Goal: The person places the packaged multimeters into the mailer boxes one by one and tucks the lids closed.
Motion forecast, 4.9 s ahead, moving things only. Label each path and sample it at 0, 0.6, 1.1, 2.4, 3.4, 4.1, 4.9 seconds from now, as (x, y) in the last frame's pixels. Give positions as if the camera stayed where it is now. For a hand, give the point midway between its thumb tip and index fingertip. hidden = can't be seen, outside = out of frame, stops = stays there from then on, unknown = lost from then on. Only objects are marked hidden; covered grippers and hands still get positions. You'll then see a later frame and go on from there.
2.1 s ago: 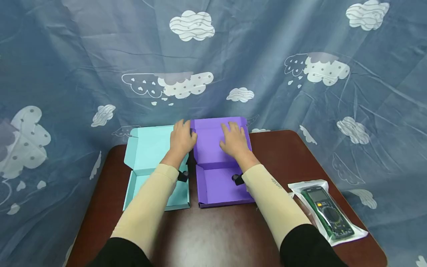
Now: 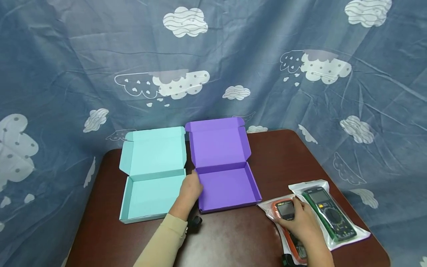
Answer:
orange multimeter in plastic bag: (294, 231) (293, 230) (293, 230) (290, 215) (267, 195) (256, 189) (241, 186)
right hand: (295, 209) (297, 215) (298, 215) (292, 202) (266, 184) (253, 182) (238, 184)

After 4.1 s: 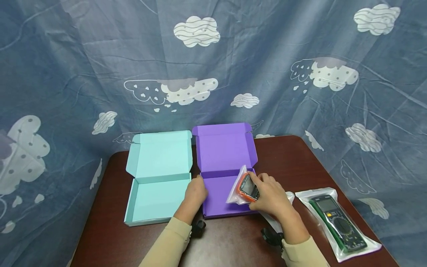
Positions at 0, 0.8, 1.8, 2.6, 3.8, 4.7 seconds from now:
orange multimeter in plastic bag: (262, 198) (247, 194) (233, 191) (229, 192) stops
right hand: (259, 190) (244, 191) (230, 192) (224, 194) stops

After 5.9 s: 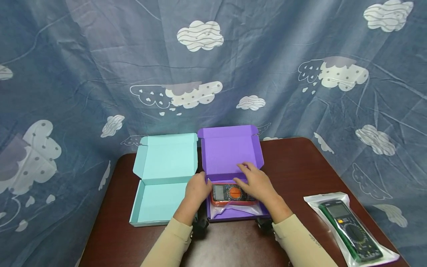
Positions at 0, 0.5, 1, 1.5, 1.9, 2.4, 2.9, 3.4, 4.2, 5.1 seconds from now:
purple mailer box: (233, 174) (233, 173) (232, 174) (232, 173) (232, 173) (233, 173) (234, 174) (235, 177) (239, 186) (237, 195)
left hand: (216, 180) (214, 162) (214, 153) (218, 154) (216, 155) (214, 158) (212, 161) (210, 164) (208, 169) (212, 180)
right hand: (245, 173) (271, 157) (267, 155) (263, 158) (265, 159) (269, 161) (276, 161) (282, 162) (281, 170) (279, 176)

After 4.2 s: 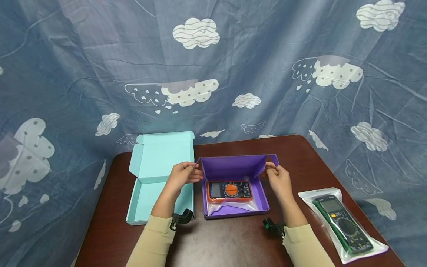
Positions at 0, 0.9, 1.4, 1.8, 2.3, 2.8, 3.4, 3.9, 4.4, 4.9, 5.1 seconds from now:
purple mailer box: (236, 183) (233, 192) stops
left hand: (204, 167) (209, 177) (212, 183) (212, 183) (213, 184) (213, 187) (214, 195) (214, 197) (213, 201) (213, 204) (213, 204)
right hand: (276, 167) (275, 173) (270, 178) (269, 178) (268, 176) (269, 178) (269, 187) (268, 190) (267, 193) (268, 200) (268, 200)

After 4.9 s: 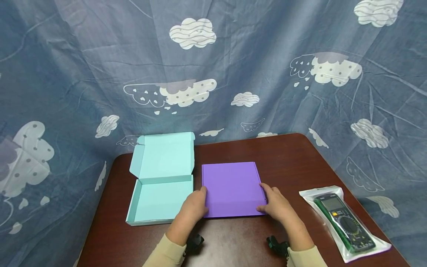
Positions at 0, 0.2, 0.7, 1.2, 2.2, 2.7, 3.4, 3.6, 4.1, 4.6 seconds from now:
purple mailer box: (232, 189) (232, 189) (232, 189) (232, 189) (232, 187) (231, 184) (231, 183) (234, 180) (243, 168) (252, 158)
left hand: (213, 203) (214, 203) (214, 204) (215, 201) (216, 202) (216, 201) (218, 201) (221, 199) (235, 185) (247, 175)
right hand: (268, 198) (268, 198) (270, 198) (272, 199) (268, 198) (267, 198) (269, 195) (271, 190) (279, 175) (285, 162)

